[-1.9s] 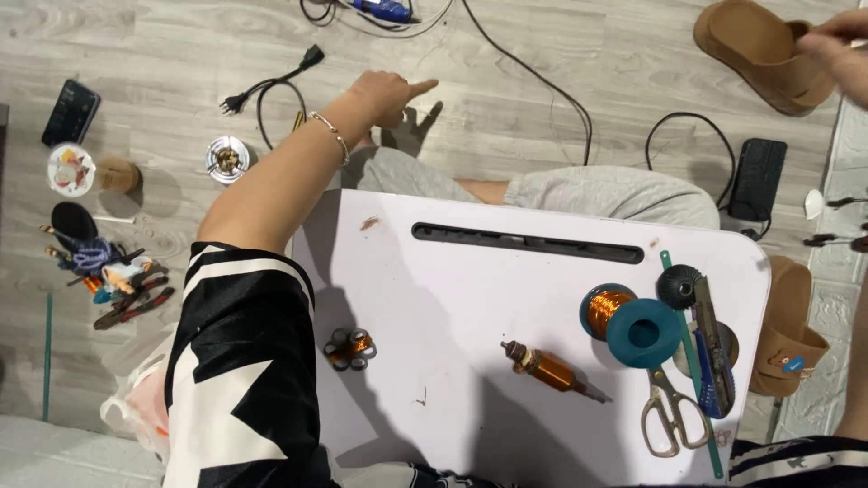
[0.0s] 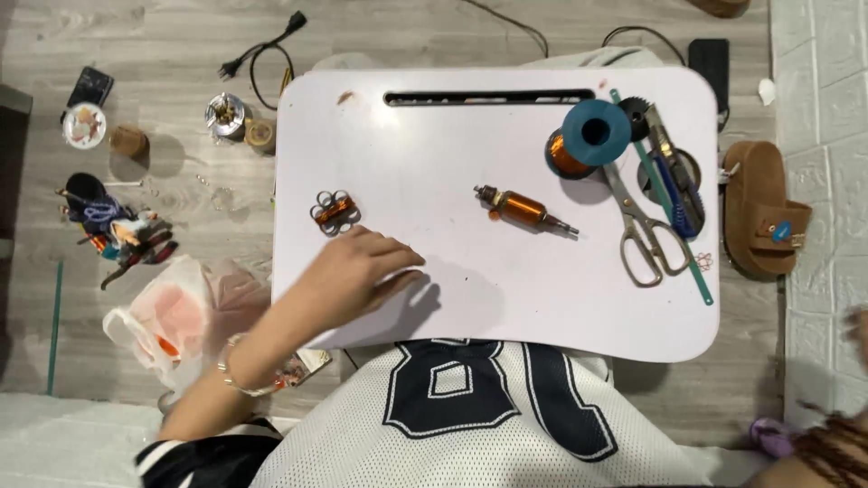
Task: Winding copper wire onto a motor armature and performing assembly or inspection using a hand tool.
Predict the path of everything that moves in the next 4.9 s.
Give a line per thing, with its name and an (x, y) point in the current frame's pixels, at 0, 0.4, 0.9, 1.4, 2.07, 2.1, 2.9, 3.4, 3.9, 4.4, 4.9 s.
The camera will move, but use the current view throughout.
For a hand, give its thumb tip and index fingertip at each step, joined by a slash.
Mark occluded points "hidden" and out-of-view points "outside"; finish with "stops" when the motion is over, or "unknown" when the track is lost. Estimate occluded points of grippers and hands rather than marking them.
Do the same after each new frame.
copper-wound motor armature: (522, 210) (522, 210) (522, 210) (516, 223) (516, 214) (515, 212) (494, 212) (499, 209) stops
left hand: (411, 275)/(417, 268) (451, 276)/(452, 261) (482, 261)/(485, 218) (479, 257)/(482, 229) (464, 253)/(457, 206) (463, 252)/(456, 204) (449, 237)/(447, 194) stops

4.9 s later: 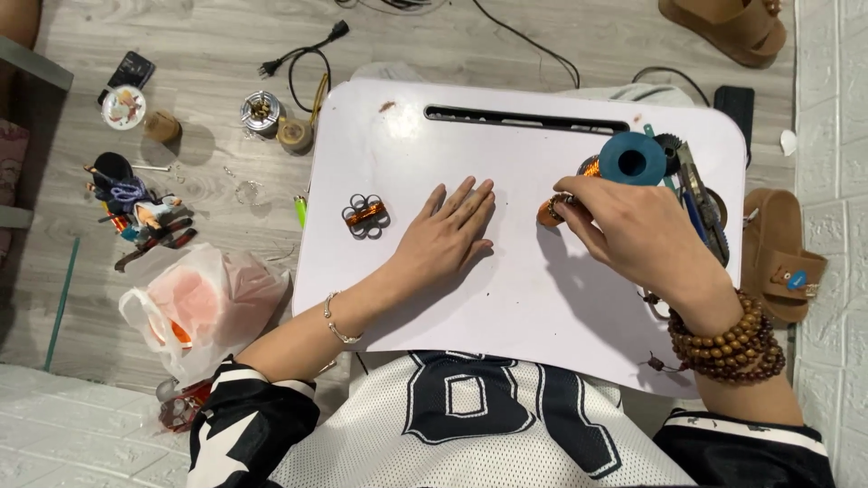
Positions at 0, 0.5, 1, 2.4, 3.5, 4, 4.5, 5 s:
copper-wound motor armature: (553, 211) (534, 217) (523, 273) (520, 262) (533, 275) (532, 266) (523, 267) (523, 264)
left hand: (489, 243)/(488, 195) (504, 256)/(500, 195) (518, 287)/(512, 254) (504, 281)/(510, 239) (509, 284)/(521, 252) (507, 277)/(519, 244) stops
right hand: (564, 205)/(566, 182) (569, 213)/(557, 211) (534, 289)/(533, 274) (518, 270)/(528, 237) (531, 280)/(536, 257) (537, 284)/(539, 245) (538, 289)/(535, 250) (542, 280)/(535, 245)

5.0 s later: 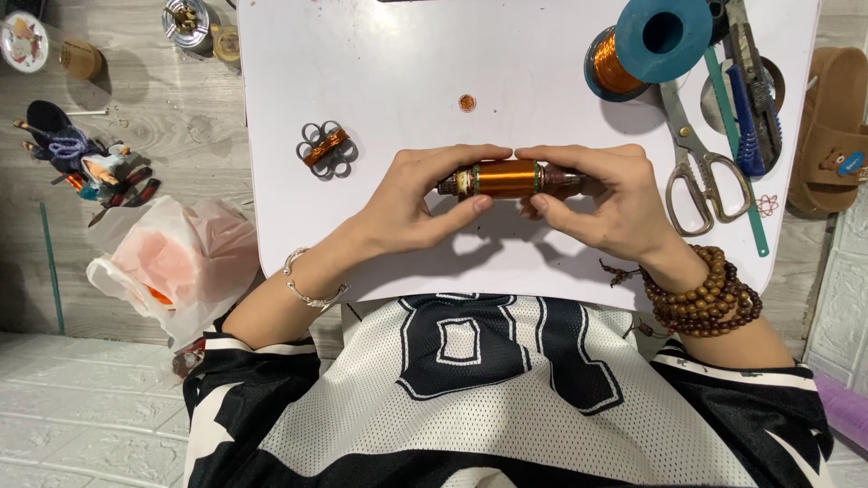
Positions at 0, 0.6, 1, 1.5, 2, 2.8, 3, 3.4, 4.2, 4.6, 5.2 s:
copper-wound motor armature: (507, 179) (520, 191) (517, 209) (527, 203) (527, 205) (528, 212) (526, 206) (523, 199) (520, 204) stops
left hand: (491, 198)/(507, 151) (497, 208)/(507, 160) (494, 205)/(501, 157) (493, 186)/(502, 156) (504, 199)/(508, 150) (497, 186)/(501, 167) (495, 179)/(494, 169) (490, 171)/(498, 112) (496, 183)/(498, 142) (492, 185)/(493, 166) (487, 174)/(497, 151)
right hand: (533, 197)/(523, 152) (526, 213)/(508, 166) (527, 210)/(488, 189) (534, 209)/(504, 177) (547, 198)/(511, 180) (549, 181)/(503, 190) (536, 199)/(497, 198) (544, 171)/(491, 203) (521, 204)/(491, 205) (518, 210)/(488, 202) (525, 213)/(484, 208)

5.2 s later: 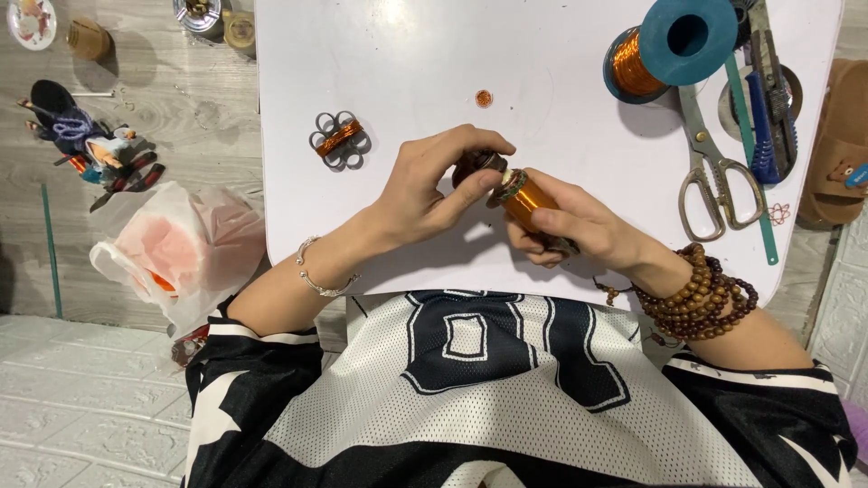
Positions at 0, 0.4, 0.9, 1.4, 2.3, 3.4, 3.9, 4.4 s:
copper-wound motor armature: (528, 205) (536, 205) (540, 207) (541, 208) (527, 216) (591, 166) (683, 118) (556, 171)
left hand: (500, 169)/(511, 145) (500, 188)/(519, 136) (503, 192)/(524, 144) (503, 187)/(516, 148) (501, 180)/(461, 194) (555, 159)/(540, 86) (537, 173)/(493, 37) (541, 288)/(556, 115)
right hand: (536, 210)/(493, 204) (552, 208)/(497, 201) (555, 212)/(504, 212) (569, 193)/(502, 222) (547, 181)/(528, 254) (594, 197)/(537, 149) (638, 197)/outside (594, 227)/(619, 134)

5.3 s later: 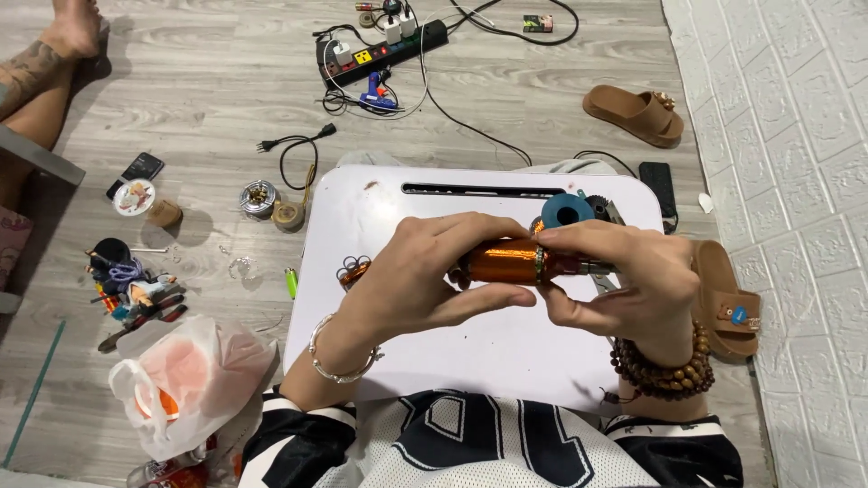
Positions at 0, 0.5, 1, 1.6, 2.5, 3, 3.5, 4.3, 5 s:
copper-wound motor armature: (503, 260) (515, 264) (504, 258) (500, 256) (509, 252) (508, 252) (503, 225) (509, 218) (516, 221)
left hand: (527, 299)/(524, 237) (529, 288)/(523, 229) (525, 278)/(516, 221) (527, 287)/(515, 216) (528, 273)/(522, 208) (527, 272)/(521, 210) (522, 250)/(514, 173) stops
right hand: (540, 280)/(553, 233) (558, 285)/(542, 233) (546, 283)/(545, 228) (547, 281)/(552, 216) (542, 275)/(556, 225) (545, 275)/(556, 224) (550, 233)/(625, 188) (536, 235)/(557, 228) (531, 236)/(562, 235)

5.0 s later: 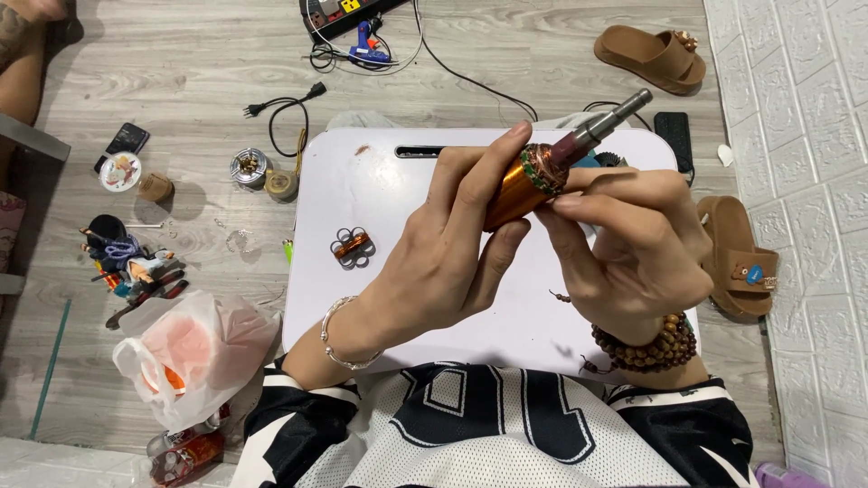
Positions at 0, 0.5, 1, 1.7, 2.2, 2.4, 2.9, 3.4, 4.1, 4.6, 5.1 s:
copper-wound motor armature: (518, 188) (521, 185) (523, 187) (520, 183) (524, 197) (526, 196) (530, 199) (527, 206) (516, 206) (518, 206) (520, 213)
left hand: (523, 216)/(515, 130) (525, 209)/(520, 128) (527, 215)/(521, 129) (522, 208)/(519, 126) (525, 223)/(531, 139) (527, 223)/(535, 141) (527, 225)/(533, 142) (520, 233)/(539, 153) (513, 232)/(530, 150) (516, 232)/(531, 152) (515, 237)/(538, 158)
right hand: (536, 204)/(571, 202) (541, 198)/(573, 196) (545, 199)/(579, 194) (548, 201)/(574, 190) (568, 212)/(621, 159) (567, 208)/(605, 153) (564, 204)/(599, 155) (560, 216)/(579, 157) (565, 217)/(587, 211) (558, 215)/(583, 200) (563, 220)/(588, 200)

